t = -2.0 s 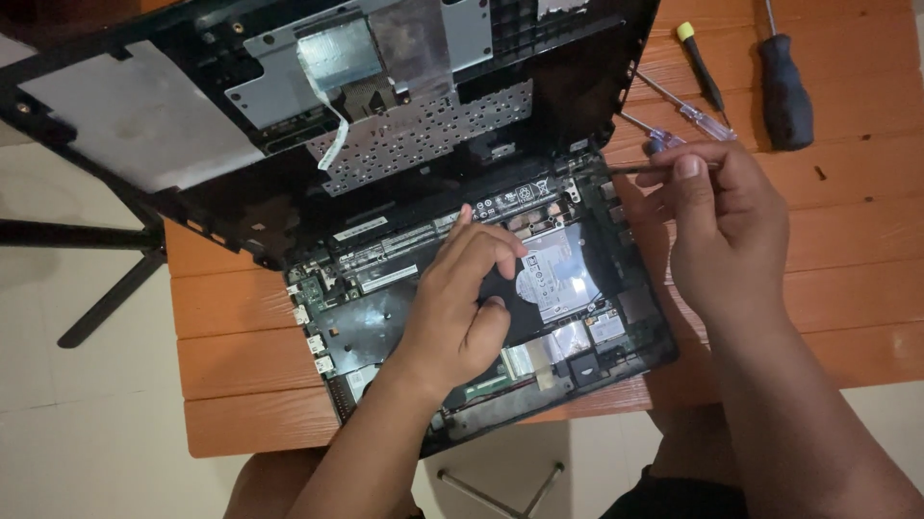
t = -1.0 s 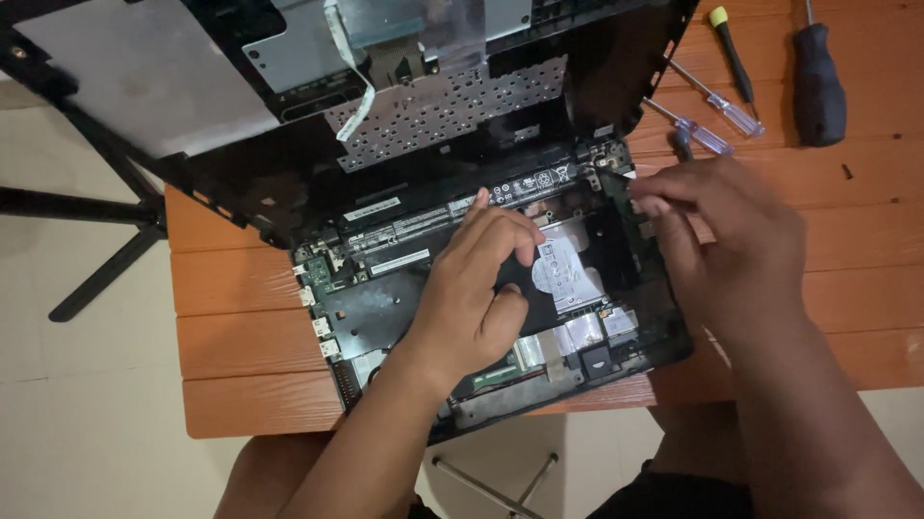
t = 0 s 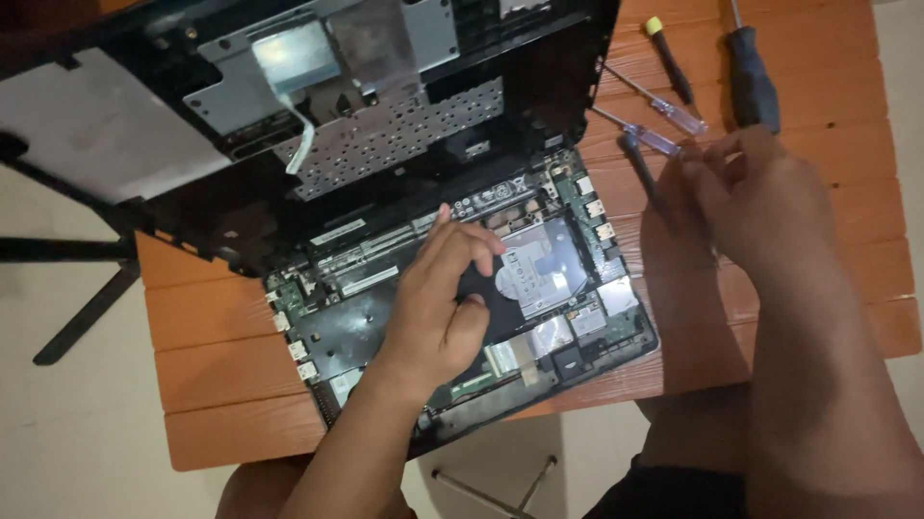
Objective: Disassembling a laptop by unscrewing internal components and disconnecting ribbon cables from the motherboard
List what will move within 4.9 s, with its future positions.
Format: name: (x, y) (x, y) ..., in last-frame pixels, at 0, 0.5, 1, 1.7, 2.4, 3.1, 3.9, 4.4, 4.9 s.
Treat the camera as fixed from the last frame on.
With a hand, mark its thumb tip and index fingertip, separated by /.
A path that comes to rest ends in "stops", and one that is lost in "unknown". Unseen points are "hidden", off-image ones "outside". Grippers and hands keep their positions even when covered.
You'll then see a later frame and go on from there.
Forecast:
black precision screwdriver with blue cap: (645, 179) (649, 164) (659, 146) (623, 159) (619, 163) (568, 187) (550, 185) (530, 187) (544, 180)
right hand: (690, 167)/(711, 167) (654, 182)/(657, 178) (652, 155)/(666, 138) (619, 161)/(625, 153) (618, 167)/(619, 155) (616, 160)/(603, 136) (583, 168)/(599, 149) (605, 158)/(623, 138) (610, 152)/(656, 97)

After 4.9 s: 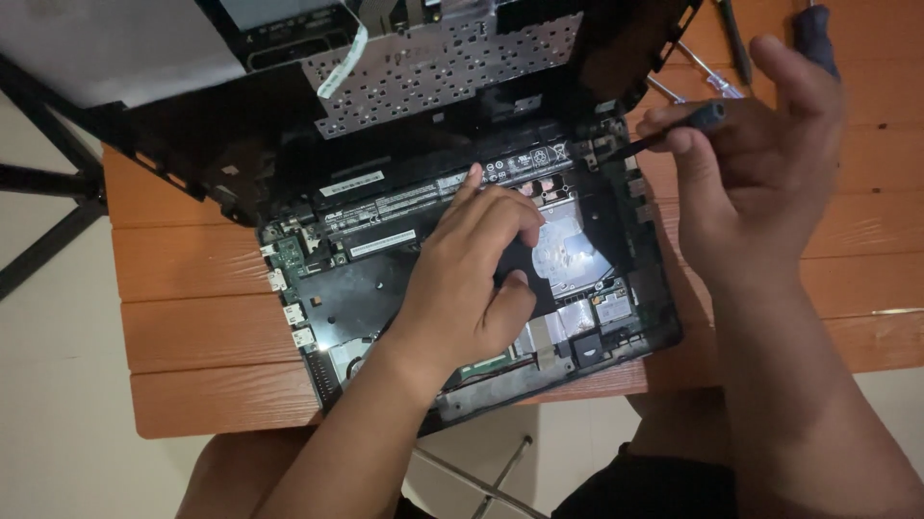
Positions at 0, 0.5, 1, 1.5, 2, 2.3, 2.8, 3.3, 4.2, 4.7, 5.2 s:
black precision screwdriver with blue cap: (658, 137) (652, 145) (646, 145) (642, 154) (764, 96) (719, 104) (696, 118) (652, 140) (617, 181) (612, 171) (620, 156)
right hand: (676, 123)/(757, 60) (663, 127)/(722, 113) (654, 145)/(666, 125) (650, 133)/(657, 106) (755, 81)/(740, 86) (715, 94)/(718, 89) (706, 99)/(710, 105) (639, 137)/(647, 127) (606, 188)/(609, 164) (605, 165)/(615, 139) (609, 161)/(635, 159)

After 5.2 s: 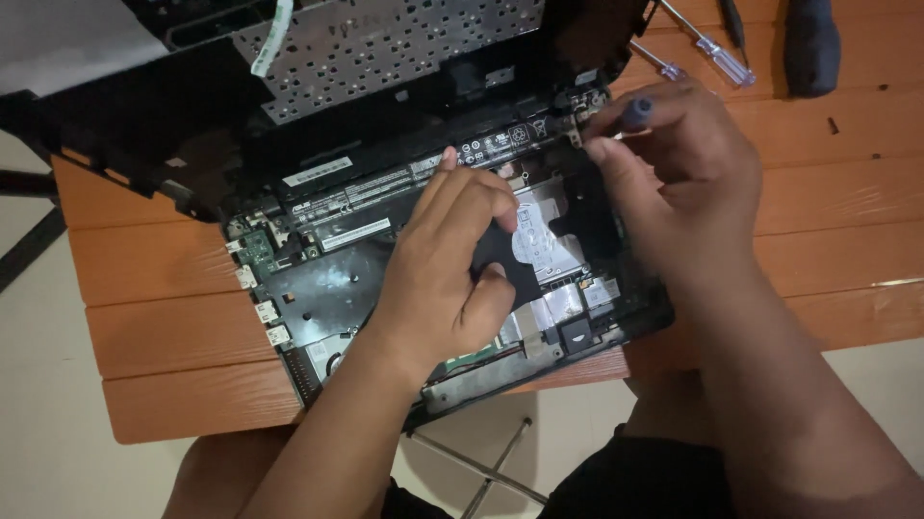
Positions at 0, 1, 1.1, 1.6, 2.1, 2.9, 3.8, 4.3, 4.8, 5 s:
black precision screwdriver with blue cap: (603, 133) (609, 137) (611, 138) (642, 111) (600, 143) (523, 175) (530, 188) (519, 178) (528, 185) (531, 173)
left hand: (485, 279)/(507, 235) (513, 292)/(525, 277) (494, 265)/(531, 241) (516, 124)/(566, 109) (449, 129)/(516, 117) (519, 181)/(536, 103) (558, 197)/(531, 201) (537, 180)/(544, 168) (544, 189)/(548, 173) (552, 183)/(520, 193)
right hand: (591, 139)/(619, 135) (603, 142)/(628, 142) (604, 142)/(620, 141) (634, 120)/(642, 106) (599, 140)/(606, 133) (537, 183)/(532, 176) (516, 183)/(528, 187) (518, 194)/(505, 168) (525, 186)/(506, 184) (518, 177)/(539, 199)

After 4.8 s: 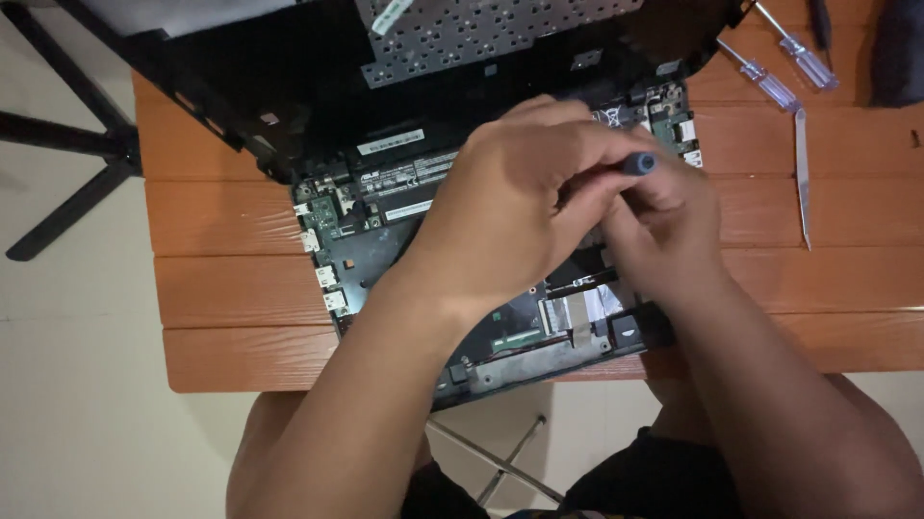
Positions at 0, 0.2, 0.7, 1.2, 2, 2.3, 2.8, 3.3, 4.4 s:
black precision screwdriver with blue cap: (606, 172) (609, 160) (593, 155) (603, 157) (598, 154) (606, 163) (567, 83) (557, 106) (553, 110)
left hand: (629, 175)/(638, 158) (639, 169)/(607, 176) (628, 157)/(600, 172) (621, 167)/(611, 162) (638, 167)/(598, 169) (623, 170)/(616, 162) (569, 72)/(566, 35) (532, 69)/(552, 63) (548, 74)/(507, 102)
right hand: (600, 173)/(576, 171) (586, 165)/(607, 189) (591, 166)/(590, 172) (597, 172)/(588, 173) (585, 163)/(590, 169) (591, 171)/(580, 167) (604, 172)/(605, 135) (601, 169)/(583, 169) (606, 171)/(583, 172)

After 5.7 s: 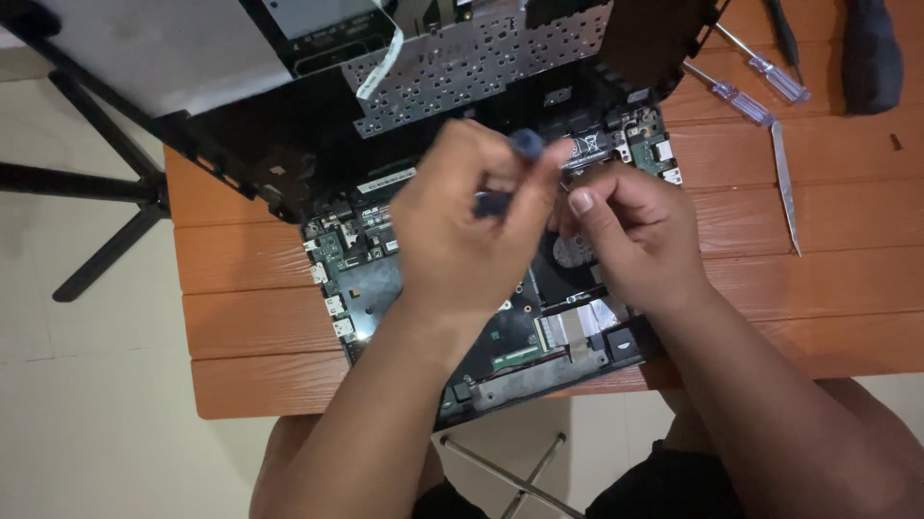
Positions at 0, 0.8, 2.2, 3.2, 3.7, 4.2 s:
black precision screwdriver with blue cap: (505, 180) (524, 150) (517, 155) (467, 137) (492, 153) (513, 159)
left hand: (563, 154)/(522, 185) (516, 127)/(476, 159) (512, 127)/(474, 157) (433, 105)/(432, 136) (459, 121)/(453, 153) (501, 131)/(467, 162)
right hand: (576, 193)/(573, 224) (579, 193)/(562, 201) (569, 199)/(558, 213) (580, 190)/(557, 191) (569, 199)/(570, 186) (565, 200)/(576, 198)

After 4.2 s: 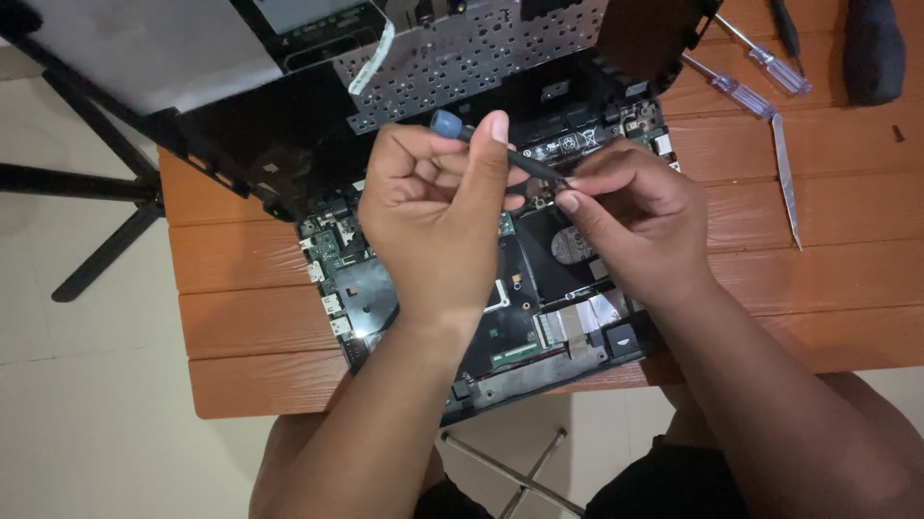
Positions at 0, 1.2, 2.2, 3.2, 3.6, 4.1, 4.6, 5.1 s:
black precision screwdriver with blue cap: (508, 154) (497, 154) (508, 156) (525, 158) (503, 147) (516, 147) (552, 168) (549, 166)
left hand: (495, 125)/(462, 157) (482, 121)/(449, 148) (493, 122)/(460, 153) (526, 146)/(515, 141) (490, 121)/(459, 149) (512, 132)/(483, 157) (583, 170)/(562, 176) (583, 171)/(557, 170)
right hand: (563, 195)/(574, 193) (553, 201)/(560, 201) (553, 200)/(560, 202) (559, 200)/(564, 202) (558, 192)/(563, 187) (565, 188)/(561, 179) (565, 191)/(566, 185) (566, 180)/(570, 193)

